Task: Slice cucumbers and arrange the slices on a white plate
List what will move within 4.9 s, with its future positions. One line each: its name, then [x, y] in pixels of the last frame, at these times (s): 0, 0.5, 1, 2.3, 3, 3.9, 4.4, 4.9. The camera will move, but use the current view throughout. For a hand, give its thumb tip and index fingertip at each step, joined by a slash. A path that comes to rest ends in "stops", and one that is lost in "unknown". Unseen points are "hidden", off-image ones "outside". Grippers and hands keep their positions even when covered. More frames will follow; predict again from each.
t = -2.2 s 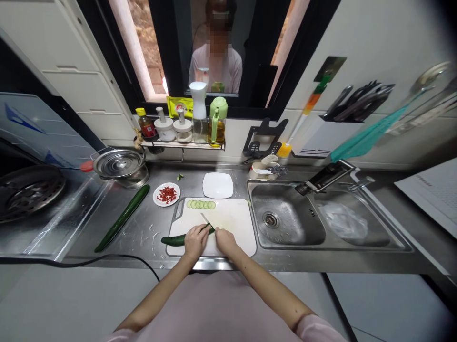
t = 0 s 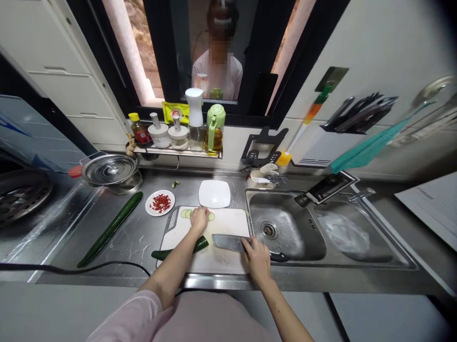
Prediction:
kitchen knife: [237, 244] [235, 242] [236, 233] [232, 230] [236, 234] [238, 238] [236, 238] [212, 247]
shorter cucumber with a cut end: [179, 252] [179, 252] [181, 251] [150, 232] stops
cucumber slice: [211, 217] [211, 216] [210, 216] [210, 216] [210, 216] [211, 216] [206, 227] [195, 237]
left hand: [207, 212]/[208, 214] [207, 210]/[206, 212] [198, 251]/[196, 234] [161, 227]/[162, 214] [190, 224]/[189, 215] [208, 217]/[209, 213] [203, 226]/[204, 221] [190, 235]/[193, 230]
right hand: [249, 249]/[243, 239] [247, 249]/[241, 238] [244, 240]/[241, 235] [239, 236]/[238, 232] [243, 240]/[241, 236] [246, 246]/[244, 242] [241, 246]/[239, 244] [220, 255]/[220, 258]

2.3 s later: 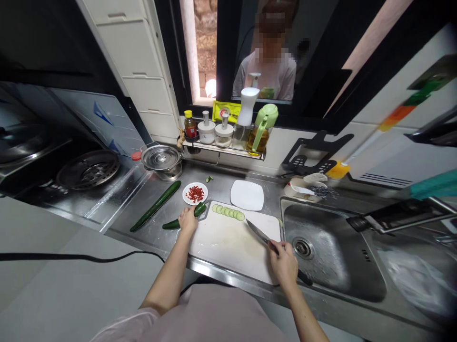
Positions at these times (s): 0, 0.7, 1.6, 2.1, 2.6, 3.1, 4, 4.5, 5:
kitchen knife: [264, 237] [268, 242] [270, 248] [268, 246] [241, 249] [237, 247] stops
cucumber slice: [241, 217] [241, 217] [242, 217] [236, 227] [224, 234] stops
left hand: [194, 217]/[196, 205] [222, 221]/[221, 212] [239, 218]/[240, 214] [233, 226]/[234, 221] [219, 231]/[222, 227] [218, 228]/[221, 227] stops
right hand: [272, 246]/[270, 242] [276, 251]/[274, 246] [278, 258]/[275, 253] [273, 257]/[270, 255] [249, 258]/[248, 262] [246, 258]/[244, 260] [247, 260]/[242, 258] stops

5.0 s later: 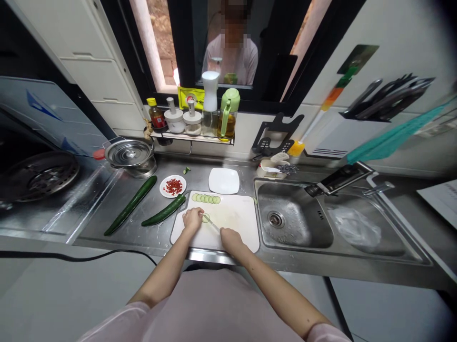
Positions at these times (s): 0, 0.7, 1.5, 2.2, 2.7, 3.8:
kitchen knife: [216, 227] [227, 235] [229, 229] [230, 227] [234, 225] [239, 225]
cucumber slice: [206, 218] [206, 218] [192, 208] [193, 205] hidden hidden
left hand: [199, 214]/[203, 213] [204, 216]/[203, 214] [188, 206]/[189, 206] [189, 202]/[191, 203] [194, 202]/[196, 199] unknown
right hand: [227, 236]/[222, 235] [235, 245]/[235, 246] [237, 238]/[237, 241] [239, 238]/[237, 237] [243, 236]/[240, 231] [242, 230]/[240, 230]

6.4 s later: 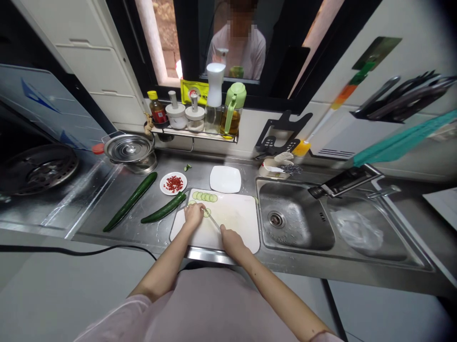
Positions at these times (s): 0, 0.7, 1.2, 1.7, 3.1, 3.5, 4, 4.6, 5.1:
kitchen knife: [216, 223] [219, 227] [226, 235] [224, 232] [240, 228] [239, 227] [236, 226] [223, 229] [223, 227]
cucumber slice: [206, 212] [207, 212] [206, 214] [193, 206] [192, 207] [192, 207] hidden hidden hidden
cucumber slice: [214, 198] [214, 198] [214, 198] [214, 198] [214, 198] [215, 199] [214, 207] [208, 214] [209, 215]
left hand: [200, 210]/[204, 208] [202, 210]/[204, 209] [200, 212]/[202, 212] [189, 206]/[190, 205] [213, 198]/[213, 194] [211, 198]/[212, 197] [210, 203]/[210, 204] [203, 210]/[205, 211] [203, 211]/[204, 211]
right hand: [227, 238]/[222, 231] [232, 245]/[226, 238] [237, 249]/[233, 246] [235, 245]/[232, 244] [248, 242]/[246, 241] [247, 242]/[245, 241] [245, 241]/[243, 240] [234, 242]/[231, 240] [233, 240]/[231, 238]

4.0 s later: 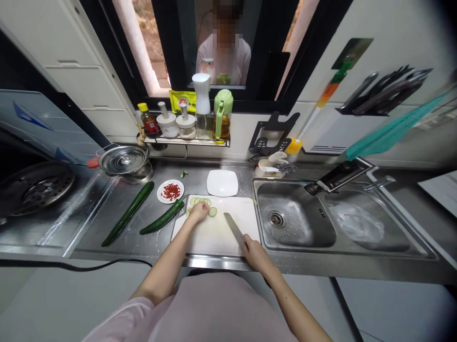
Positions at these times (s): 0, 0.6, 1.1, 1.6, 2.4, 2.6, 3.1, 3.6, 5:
kitchen knife: [236, 230] [222, 233] [222, 232] [222, 231] [220, 228] [219, 227] [219, 230] [224, 233] [234, 226]
cucumber slice: [212, 212] [207, 220] [207, 220] [207, 220] [207, 219] [207, 220] [207, 220] [207, 220] [198, 218]
left hand: [207, 209]/[208, 209] [201, 216]/[204, 217] [201, 216]/[203, 217] [201, 217]/[203, 216] [200, 216]/[202, 216] [200, 216]/[203, 217] [200, 216]/[202, 217] [200, 216]/[203, 217] [193, 218]/[196, 217]
right hand: [245, 244]/[243, 243] [234, 246]/[231, 244] [233, 244]/[230, 243] [236, 242]/[232, 241] [233, 239]/[229, 237] [232, 238]/[227, 236] [233, 239]/[228, 236] [239, 246]/[234, 243] [243, 239]/[242, 240]

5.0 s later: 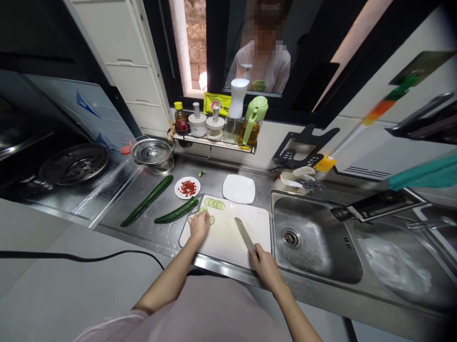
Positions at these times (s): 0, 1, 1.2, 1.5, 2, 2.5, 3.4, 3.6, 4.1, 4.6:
kitchen knife: [246, 236] [245, 236] [245, 236] [245, 236] [246, 236] [246, 237] [244, 236] [242, 237] [234, 241] [234, 239]
cucumber slice: [211, 219] [202, 216] stops
cucumber slice: [221, 205] [221, 205] [221, 205] [221, 205] [221, 205] [221, 206] [222, 223] stops
left hand: [206, 219]/[209, 218] [198, 217]/[199, 213] [199, 217]/[200, 212] [199, 217]/[200, 211] [217, 210]/[215, 203] [220, 208]/[221, 203] [217, 221]/[221, 219] stops
right hand: [253, 251]/[252, 252] [253, 250]/[252, 251] [252, 251]/[252, 251] [253, 251]/[252, 252] [253, 251]/[253, 252] [253, 251]/[253, 252] [252, 250]/[252, 251] [250, 252]/[250, 253] [244, 255]/[244, 256] [243, 254]/[242, 254]

